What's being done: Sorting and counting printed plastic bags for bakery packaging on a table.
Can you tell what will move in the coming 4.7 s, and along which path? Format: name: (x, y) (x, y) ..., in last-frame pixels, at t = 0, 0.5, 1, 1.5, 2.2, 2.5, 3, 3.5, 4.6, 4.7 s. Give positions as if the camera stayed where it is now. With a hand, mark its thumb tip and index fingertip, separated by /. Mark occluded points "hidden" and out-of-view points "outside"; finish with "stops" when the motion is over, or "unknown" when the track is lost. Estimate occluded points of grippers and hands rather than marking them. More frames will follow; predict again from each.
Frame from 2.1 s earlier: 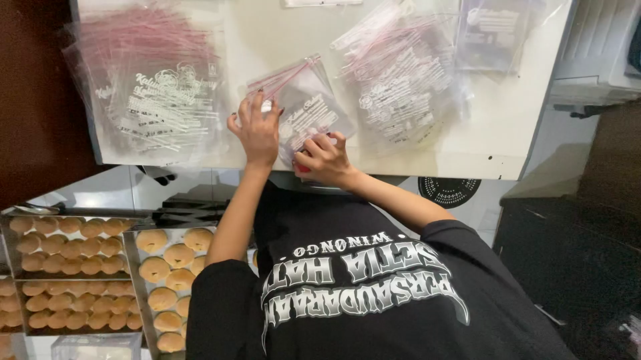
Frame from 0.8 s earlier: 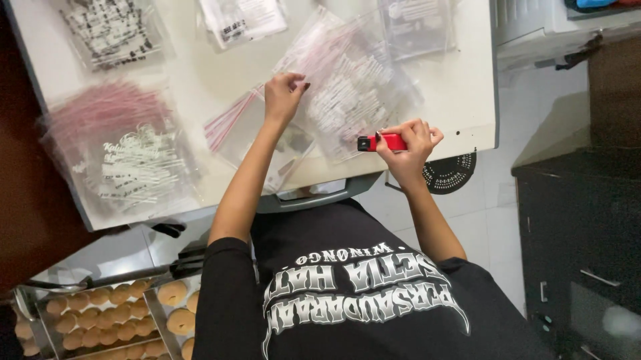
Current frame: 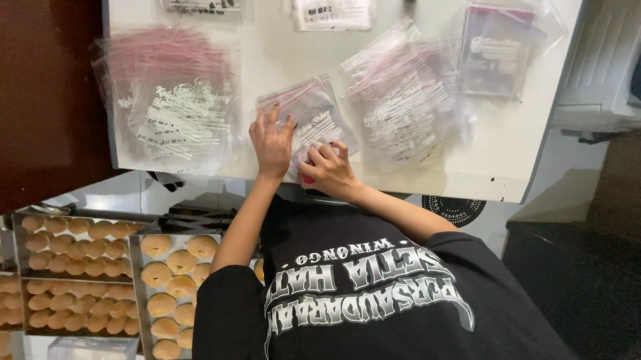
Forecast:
red self-inking stamp: (309, 176) (312, 182) (381, 177) (362, 169) (303, 164) (357, 161) (429, 174) (440, 177) (337, 175) (337, 175)
clear printed bag with pink strip: (311, 128) (313, 128) (404, 102) (405, 99) (405, 99) (405, 99) hidden hidden hidden hidden
clear printed bag with pink strip: hidden hidden hidden (306, 126) (307, 118) (312, 128) (398, 109) (417, 107) (440, 100) (440, 100)
left hand: (291, 127)/(289, 113) (291, 126)/(294, 122) (363, 87)/(363, 78) (327, 80)/(320, 63) (287, 119)/(274, 94) (289, 115)/(293, 109) (353, 89)/(356, 87) (388, 84)/(388, 80) (319, 132)/(314, 108) (321, 134)/(317, 126)
right hand: (302, 178)/(303, 165) (301, 186)/(305, 178) (376, 180)/(382, 175) (353, 170)/(361, 166) (297, 164)/(300, 153) (350, 163)/(355, 157) (426, 172)/(436, 170) (436, 176)/(447, 175) (328, 173)/(332, 166) (327, 173)/(333, 165)

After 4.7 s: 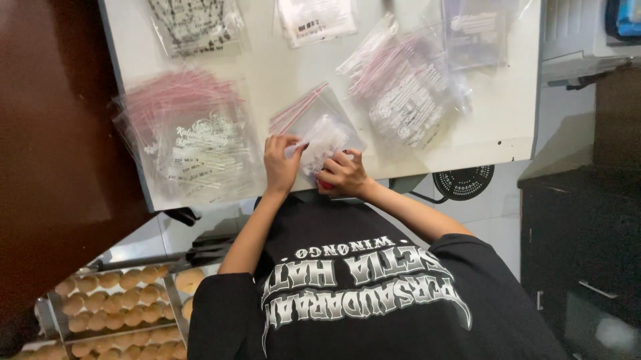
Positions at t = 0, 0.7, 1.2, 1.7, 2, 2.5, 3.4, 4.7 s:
red self-inking stamp: (327, 182) (363, 146) (370, 146) (438, 86) (447, 80) (423, 79) (320, 172) (419, 91)
clear printed bag with pink strip: (320, 135) (339, 145) (351, 145) (420, 92) (410, 90) (410, 90) (410, 90) hidden
clear printed bag with pink strip: hidden hidden hidden (317, 132) (317, 132) (317, 132) (316, 133) (385, 93)
left hand: (304, 146)/(298, 140) (301, 138)/(303, 124) (310, 146)/(306, 126) (295, 135)/(295, 123) (288, 129)/(283, 105) (282, 126)/(281, 116) (285, 130)/(283, 120) (286, 124)/(277, 108)
right hand: (317, 181)/(321, 173) (352, 148)/(347, 133) (358, 148)/(347, 132) (425, 78)/(423, 67) (437, 67)/(457, 29) (419, 65)/(437, 37) (311, 169)/(320, 167) (406, 80)/(393, 72)

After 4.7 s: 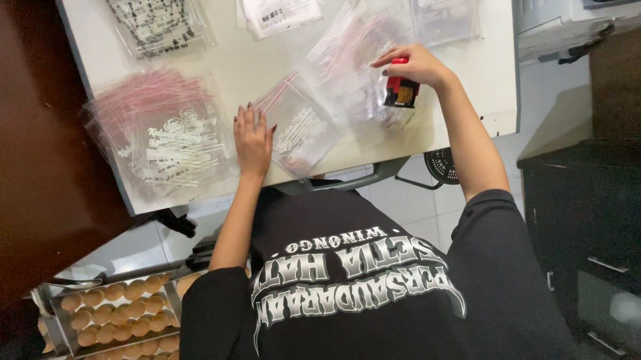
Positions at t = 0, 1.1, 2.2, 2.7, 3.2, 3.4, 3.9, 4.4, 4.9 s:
red self-inking stamp: (402, 83) (307, 174) (353, 145) (288, 147) (285, 112) stops
clear printed bag with pink strip: (298, 126) (300, 127) (347, 83) (352, 84) (343, 84) (343, 84) (343, 84) hidden hidden
small stack of clear printed bags: (296, 126) (296, 126) (296, 126) (296, 126) (296, 126) (296, 126) (260, 128) (255, 115) (251, 107)
left hand: (272, 127)/(262, 111) (272, 125)/(262, 109) (314, 68)/(306, 67) (318, 71)/(300, 45) (313, 64)/(292, 39) (288, 109)/(279, 94) (303, 160)/(311, 141) (288, 158)/(299, 141) (311, 153)/(313, 128)
right hand: (388, 73)/(375, 66) (294, 166)/(303, 161) (320, 141)/(321, 137) (263, 170)/(255, 150) (335, 95)/(356, 44) (335, 88)/(350, 36) (327, 89)/(352, 47) (330, 91)/(358, 53) (332, 99)/(354, 58)

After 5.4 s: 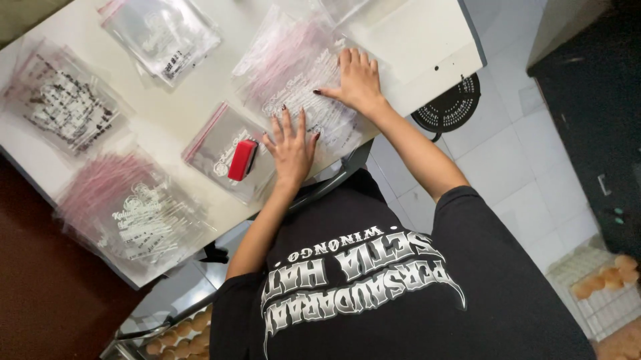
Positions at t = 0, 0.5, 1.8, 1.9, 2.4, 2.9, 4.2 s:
bundle of clear printed bags: (301, 90) (305, 72) (327, 73) (324, 74) (309, 92) (299, 84) (289, 96)
left hand: (316, 135)/(300, 110) (321, 127)/(301, 105) (300, 109)/(272, 100) (297, 108)/(266, 103) (306, 116)/(304, 112) (310, 107)/(302, 105) (316, 159)/(319, 148)
right hand: (317, 90)/(342, 59) (327, 69)/(331, 65) (343, 68)/(325, 69) (340, 55)/(322, 67) (328, 64)/(332, 51) (346, 69)/(338, 32) (310, 83)/(327, 44)

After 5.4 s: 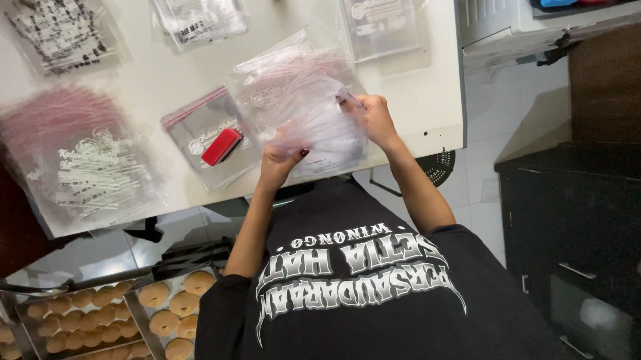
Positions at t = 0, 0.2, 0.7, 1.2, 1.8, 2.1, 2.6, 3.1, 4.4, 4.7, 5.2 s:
bundle of clear printed bags: (312, 120) (312, 120) (315, 128) (250, 59) (202, 32) (216, 41) (214, 45) (214, 46) (325, 142) (316, 144) (310, 136)
clear printed bag with pink strip: hidden hidden hidden hidden hidden hidden hidden hidden hidden (334, 74) (324, 92)
left hand: (307, 151)/(308, 145) (296, 134)/(299, 125) (303, 148)/(294, 135) (225, 95)/(220, 92) (185, 52)/(177, 44) (195, 54)/(179, 45) (197, 59)/(179, 45) (198, 53)/(186, 46) (292, 145)/(297, 144) (284, 147)/(288, 150) (282, 139)/(286, 147)
right hand: (342, 103)/(343, 109) (351, 100)/(353, 118) (337, 143)/(346, 113) (281, 73)/(277, 57) (228, 31)/(226, 19) (236, 40)/(237, 25) (227, 58)/(239, 4) (230, 58)/(238, 9) (360, 103)/(368, 85) (342, 99)/(345, 80) (360, 72)/(359, 68)

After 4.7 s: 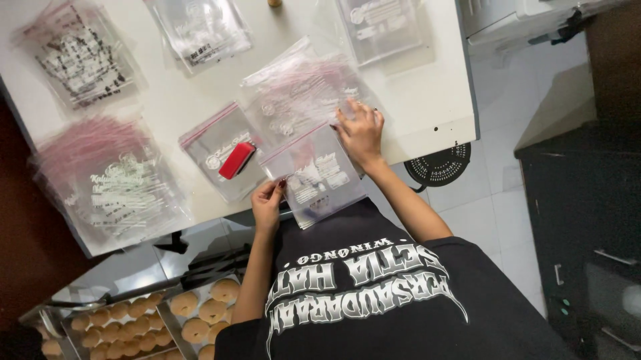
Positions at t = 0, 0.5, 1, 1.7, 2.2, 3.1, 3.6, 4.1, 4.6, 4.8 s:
bundle of clear printed bags: (314, 175) (308, 166) (300, 165) (301, 163) (298, 161) (300, 165) (298, 163) (298, 169) (296, 171) (306, 166)
clear printed bag with pink strip: (325, 105) (317, 123) (304, 159) hidden hidden hidden hidden hidden hidden hidden
clear printed bag with pink strip: hidden hidden hidden (318, 113) (323, 109) (306, 164) hidden hidden hidden hidden
clear printed bag with pink strip: hidden hidden hidden hidden hidden hidden (318, 149) (300, 165) hidden hidden
left hand: (282, 182)/(287, 183) (280, 173)/(285, 179) (274, 174)/(269, 166) (275, 176)/(255, 166) (273, 174)/(252, 163) (276, 174)/(276, 167) (278, 174)/(275, 173) (279, 178)/(235, 168) (284, 178)/(254, 163) (285, 181)/(278, 168)
right hand: (336, 128)/(337, 109) (351, 101)/(350, 97) (338, 152)/(332, 150) (335, 125)/(345, 111) (347, 98)/(348, 89) (329, 155)/(324, 148) (346, 126)/(342, 129) (312, 138)/(314, 142) (297, 153)/(309, 135) (309, 150)/(324, 105)

